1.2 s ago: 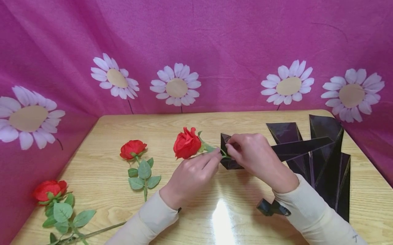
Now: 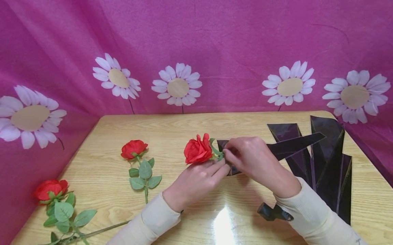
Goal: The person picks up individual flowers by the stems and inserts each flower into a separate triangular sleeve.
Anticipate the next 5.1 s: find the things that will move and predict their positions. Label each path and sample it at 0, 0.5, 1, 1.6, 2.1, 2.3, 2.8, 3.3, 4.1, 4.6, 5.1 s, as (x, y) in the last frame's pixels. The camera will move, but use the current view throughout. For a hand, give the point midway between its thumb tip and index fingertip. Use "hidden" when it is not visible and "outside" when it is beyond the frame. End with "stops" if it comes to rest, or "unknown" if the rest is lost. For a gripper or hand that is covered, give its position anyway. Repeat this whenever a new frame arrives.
red artificial rose with green stem: (200, 150) (196, 151) (197, 153) (198, 148) (206, 173) (206, 171) (209, 170) (210, 171) (218, 156) (222, 156) (222, 157)
black triangular flower sleeve: (272, 150) (274, 149) (276, 144) (280, 142) (280, 135) (282, 134) (283, 132) (280, 131) (272, 140) stops
left hand: (225, 166) (226, 164) (227, 164) (222, 160) (197, 149) (195, 151) (200, 158) (205, 165) (211, 156) (215, 154) (217, 151)
right hand: (227, 150) (230, 145) (233, 143) (237, 139) (240, 137) (241, 136) (244, 134) (242, 135) (231, 146) stops

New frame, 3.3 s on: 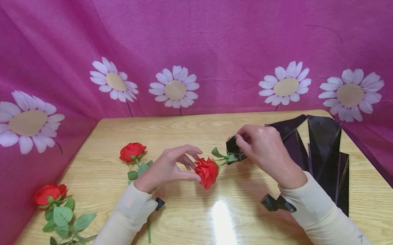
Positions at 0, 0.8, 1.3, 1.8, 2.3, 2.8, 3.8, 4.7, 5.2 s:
red artificial rose with green stem: (208, 172) (216, 157) (219, 156) (219, 158) (223, 154) (223, 156) (220, 155) (226, 168) (228, 170)
black triangular flower sleeve: (276, 131) (268, 140) (267, 140) (267, 140) (271, 139) (269, 141) (269, 142) (266, 144) (269, 154)
left hand: (203, 165) (208, 157) (213, 154) (215, 152) (220, 153) (217, 154) (217, 152) (223, 160) (224, 164)
right hand: (239, 136) (228, 146) (226, 146) (227, 146) (231, 142) (227, 145) (227, 145) (221, 150) (221, 152)

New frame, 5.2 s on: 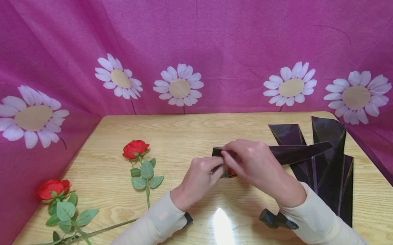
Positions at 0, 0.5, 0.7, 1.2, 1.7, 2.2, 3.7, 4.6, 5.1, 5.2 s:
red artificial rose with green stem: (232, 170) (232, 161) (231, 160) (227, 160) (223, 157) (217, 139) (209, 119) (191, 127) stops
black triangular flower sleeve: (274, 154) (278, 152) (278, 151) (276, 149) (270, 144) (245, 150) (214, 172) (196, 177) (192, 178) (191, 178)
left hand: (228, 164) (218, 149) (209, 143) (233, 167) (232, 161) (216, 146) (208, 141) (191, 140) (186, 137) (186, 137)
right hand: (225, 151) (229, 147) (230, 146) (228, 148) (224, 146) (237, 142) (216, 145) (206, 160) (210, 159) (214, 157)

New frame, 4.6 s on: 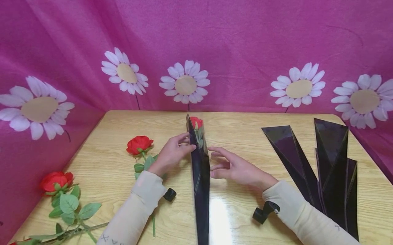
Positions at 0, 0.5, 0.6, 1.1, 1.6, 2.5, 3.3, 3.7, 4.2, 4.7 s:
black triangular flower sleeve: (298, 167) (298, 167) (298, 167) (298, 167) (298, 167) (299, 169) (298, 166) (302, 163) hidden (244, 169)
left hand: (196, 138) (191, 135) (191, 134) (194, 136) (197, 137) (201, 140) (202, 140) (202, 139) (204, 139) (203, 132)
right hand: (211, 159) (214, 158) (218, 156) (249, 137) (277, 138) (280, 141) (274, 131) (278, 120) (257, 112) (225, 137)

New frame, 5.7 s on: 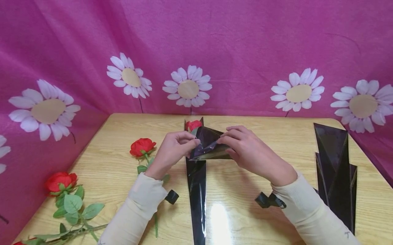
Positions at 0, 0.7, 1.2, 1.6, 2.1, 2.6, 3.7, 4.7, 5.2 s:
black triangular flower sleeve: (222, 150) (216, 152) (223, 162) (224, 163) (236, 172) (237, 173) (213, 153) (266, 157) (265, 154)
left hand: (202, 141) (213, 151) (213, 152) (211, 150) (215, 154) (217, 157) (212, 151) (208, 141) (212, 160)
right hand: (224, 147) (216, 149) (216, 151) (217, 151) (221, 157) (227, 159) (220, 163) (216, 155) (224, 162)

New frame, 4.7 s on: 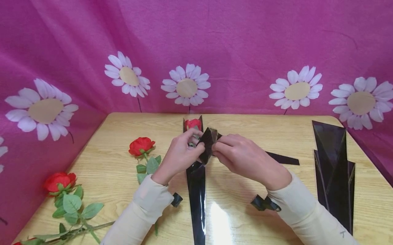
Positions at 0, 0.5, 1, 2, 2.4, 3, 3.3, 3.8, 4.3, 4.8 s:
left hand: (207, 140) (211, 158) (210, 162) (210, 160) (206, 159) (211, 160) (210, 156) (187, 146) (164, 146) (154, 155)
right hand: (215, 153) (223, 160) (220, 164) (221, 164) (220, 165) (220, 165) (221, 164) stops

